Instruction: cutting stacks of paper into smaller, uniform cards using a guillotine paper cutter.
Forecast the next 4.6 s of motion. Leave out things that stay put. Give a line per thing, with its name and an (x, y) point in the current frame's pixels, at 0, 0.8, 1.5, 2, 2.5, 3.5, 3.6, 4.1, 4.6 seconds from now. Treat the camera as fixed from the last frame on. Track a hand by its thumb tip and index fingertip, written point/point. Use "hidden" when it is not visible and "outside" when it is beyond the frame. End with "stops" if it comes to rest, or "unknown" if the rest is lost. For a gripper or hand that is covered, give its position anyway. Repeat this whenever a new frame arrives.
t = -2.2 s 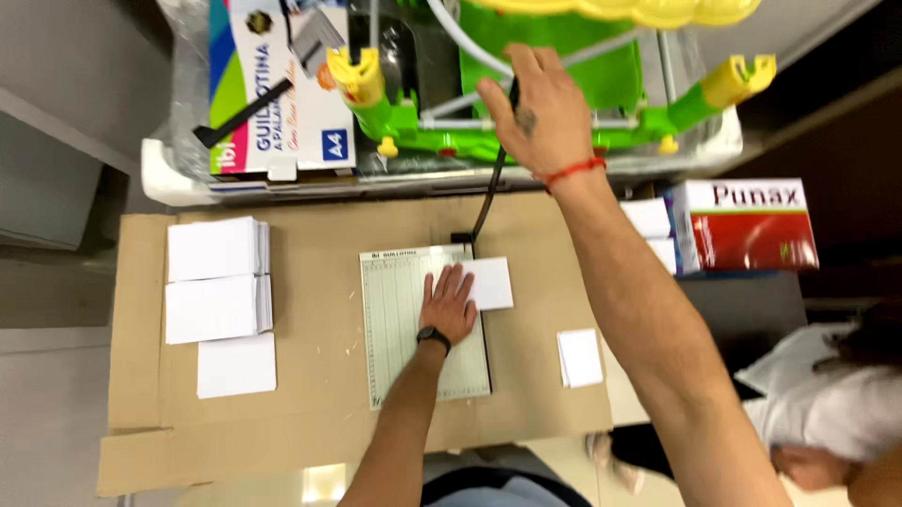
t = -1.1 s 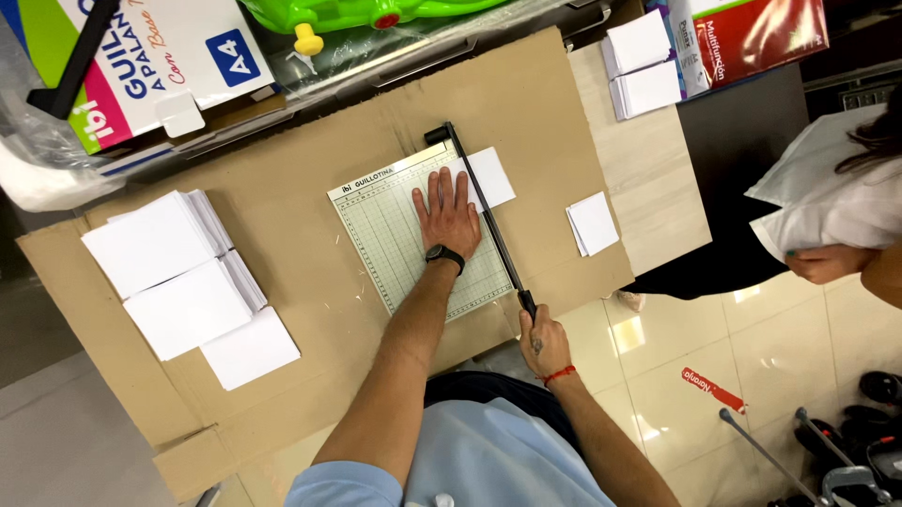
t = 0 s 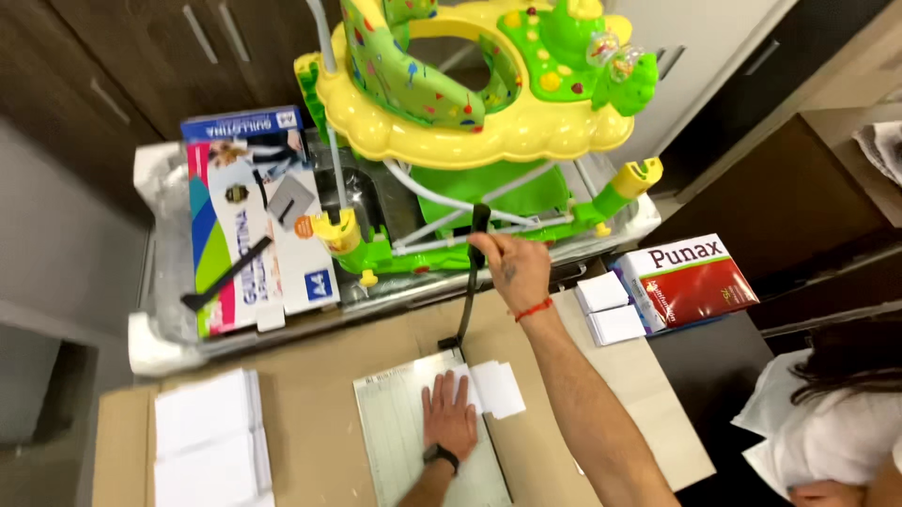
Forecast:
black guillotine blade lever: (471, 282) (473, 300) stops
left hand: (476, 401)/(465, 370) (483, 408)/(468, 376) (473, 455)/(460, 437) outside outside outside outside outside outside
right hand: (471, 238)/(476, 253) (510, 396)/(511, 395) outside outside outside outside outside outside outside

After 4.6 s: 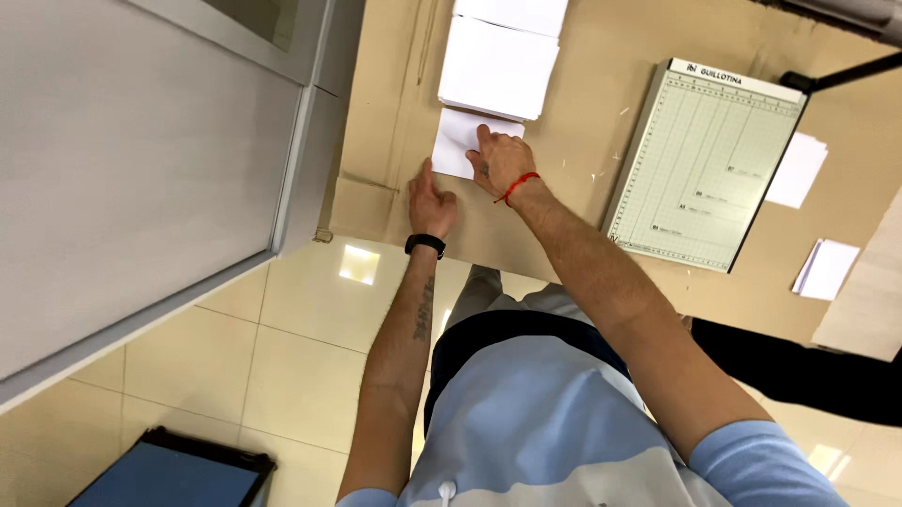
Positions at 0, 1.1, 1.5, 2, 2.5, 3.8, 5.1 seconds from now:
thin bunch of white paper: (475, 145) (472, 149) (531, 196) (707, 217) (727, 213) (800, 205) (797, 163)
left hand: (445, 194)/(427, 157) (445, 156)/(438, 154) (498, 200)/(494, 194) (670, 203)/(688, 203) (701, 201)/(712, 196) (765, 196)/(773, 161) (774, 180)/(792, 152)
right hand: (472, 156)/(484, 146) (458, 201)/(474, 154) (561, 214)/(567, 194) (732, 230)/(740, 216) (740, 215)/(742, 206) (797, 212)/(791, 216) (777, 178)/(769, 194)

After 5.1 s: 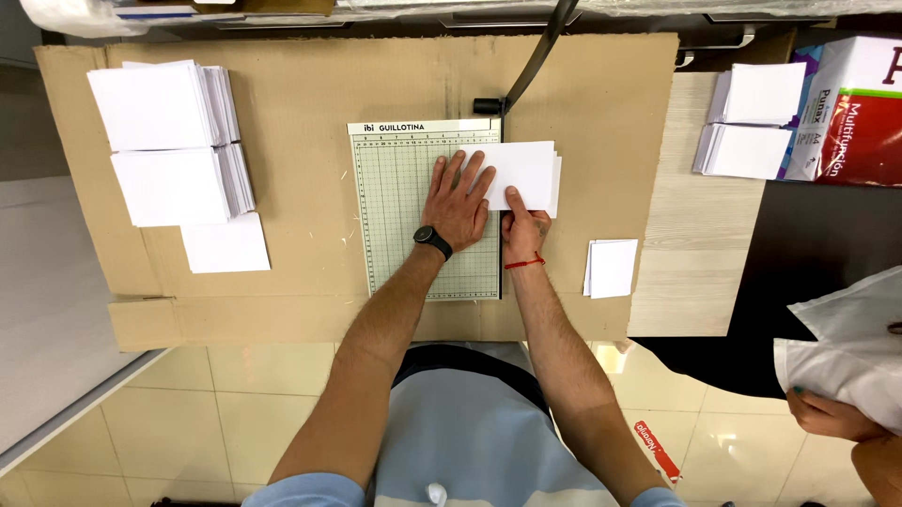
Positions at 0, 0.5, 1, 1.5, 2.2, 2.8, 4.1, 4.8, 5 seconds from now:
black guillotine blade lever: (541, 49) (541, 49) (541, 49) (541, 49) (541, 49) outside (499, 232) outside (508, 37)
left hand: (488, 199)/(495, 168) (486, 199)/(495, 169) (486, 198)/(494, 169) (485, 198)/(495, 169) (492, 195)/(496, 163) (505, 196)/(511, 153) (489, 191)/(494, 157) (477, 195)/(481, 150) (465, 197)/(462, 152)
right hand: (509, 188)/(510, 204) (507, 186)/(509, 207) (507, 187)/(510, 206) (507, 187)/(511, 205) (517, 255)/(515, 257) outside (493, 330)/(493, 341) outside (522, 167)/(516, 180)

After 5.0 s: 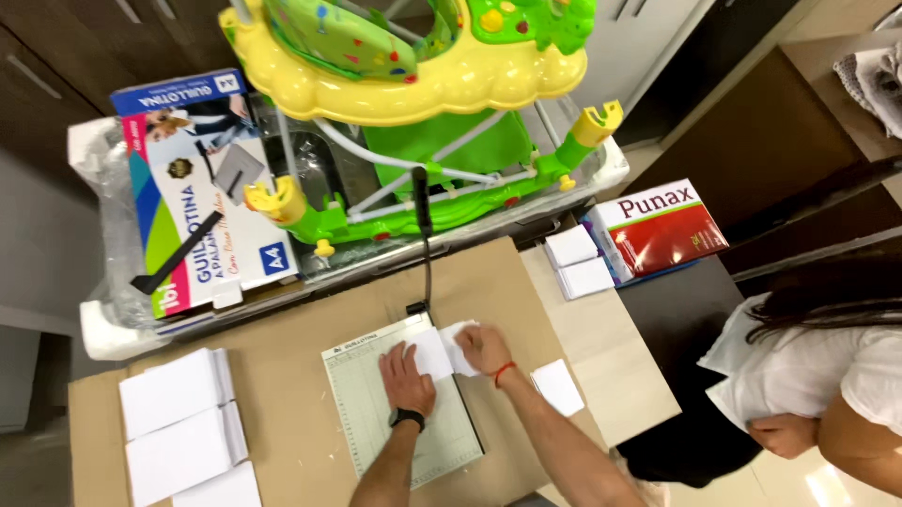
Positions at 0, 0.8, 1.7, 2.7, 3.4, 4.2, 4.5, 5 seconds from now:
thin bunch of white paper: (462, 345) (476, 356) (557, 483) (403, 457) (400, 460) (535, 430) (563, 394) hidden
thin bunch of white paper: (441, 352) (461, 357) (551, 481) (406, 450) (403, 453) (530, 428) (556, 396) hidden
small stack of white cards: (558, 387) (558, 387) (558, 387) (558, 387) (558, 387) (558, 387) (558, 387) (576, 406)
left hand: (428, 373)/(414, 340) (456, 370)/(456, 332) (533, 487)/(528, 441) (396, 458)/(394, 441) (396, 466)/(392, 441) (507, 410)/(513, 395) (536, 384)/(542, 370) (559, 409)/(556, 380)
right hand: (458, 336)/(459, 347) (506, 444)/(507, 442) (552, 490)/(558, 500) (413, 454)/(409, 436) (412, 453)/(408, 437) (542, 439)/(541, 447) (567, 411)/(566, 424) (602, 458)/(602, 485)

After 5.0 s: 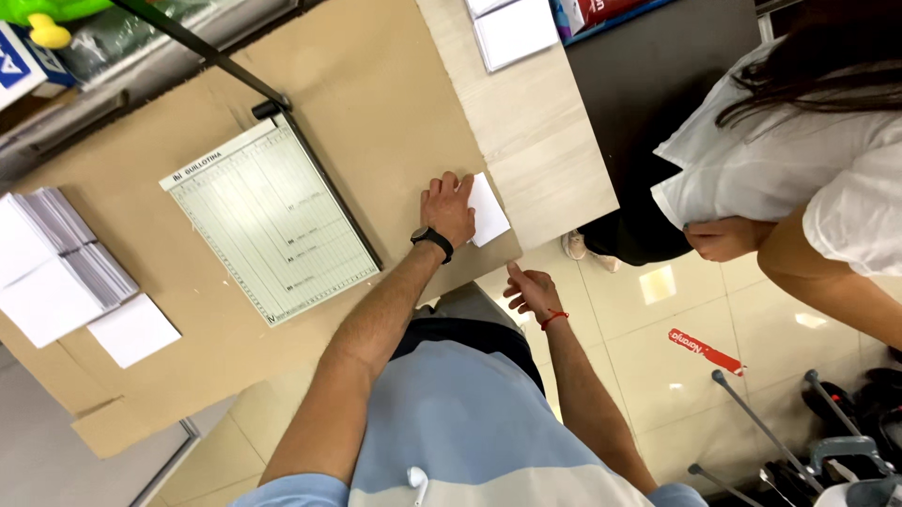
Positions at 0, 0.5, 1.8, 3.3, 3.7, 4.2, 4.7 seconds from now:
small stack of white cards: (483, 210) (498, 266) (289, 254) (300, 262) (298, 259) (326, 243) (425, 204)
left hand: (471, 211)/(469, 179) (482, 265)/(473, 223) (293, 266)/(286, 247) (297, 266)/(296, 251) (299, 265)/(296, 248) (313, 250)/(303, 240) (411, 201)/(400, 182)
right hand: (506, 261)/(507, 283) (512, 276)/(515, 274) (308, 255)/(295, 234) (305, 264)/(293, 252) (303, 259)/(293, 247) (336, 251)/(336, 248) (438, 210)/(447, 201)

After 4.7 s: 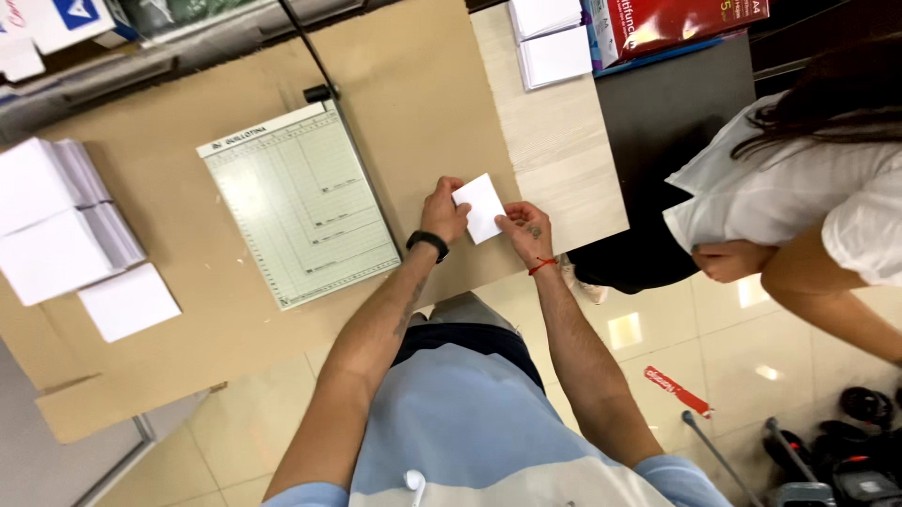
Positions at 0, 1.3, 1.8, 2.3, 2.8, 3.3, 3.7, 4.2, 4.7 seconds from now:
small stack of white cards: (481, 208) (505, 203) stops
few white paper sheets: (128, 301) (128, 301) (128, 301) (139, 302) (148, 301) (143, 305) (131, 299) stops
left hand: (467, 204)/(459, 185) (458, 270)/(459, 261) (257, 406)/(276, 411) (248, 445)/(258, 448) (159, 350)/(125, 335) (150, 349)/(130, 331) (143, 359)/(115, 336) (152, 347)/(130, 328) (133, 345)/(110, 325)
right hand: (493, 215)/(501, 208) (465, 242)/(470, 237) (222, 338)/(228, 330) (186, 326)/(148, 296) (194, 320)/(157, 295) (177, 333)/(142, 299) (156, 316)/(147, 299) (153, 316)/(153, 291) (161, 317)/(145, 283)

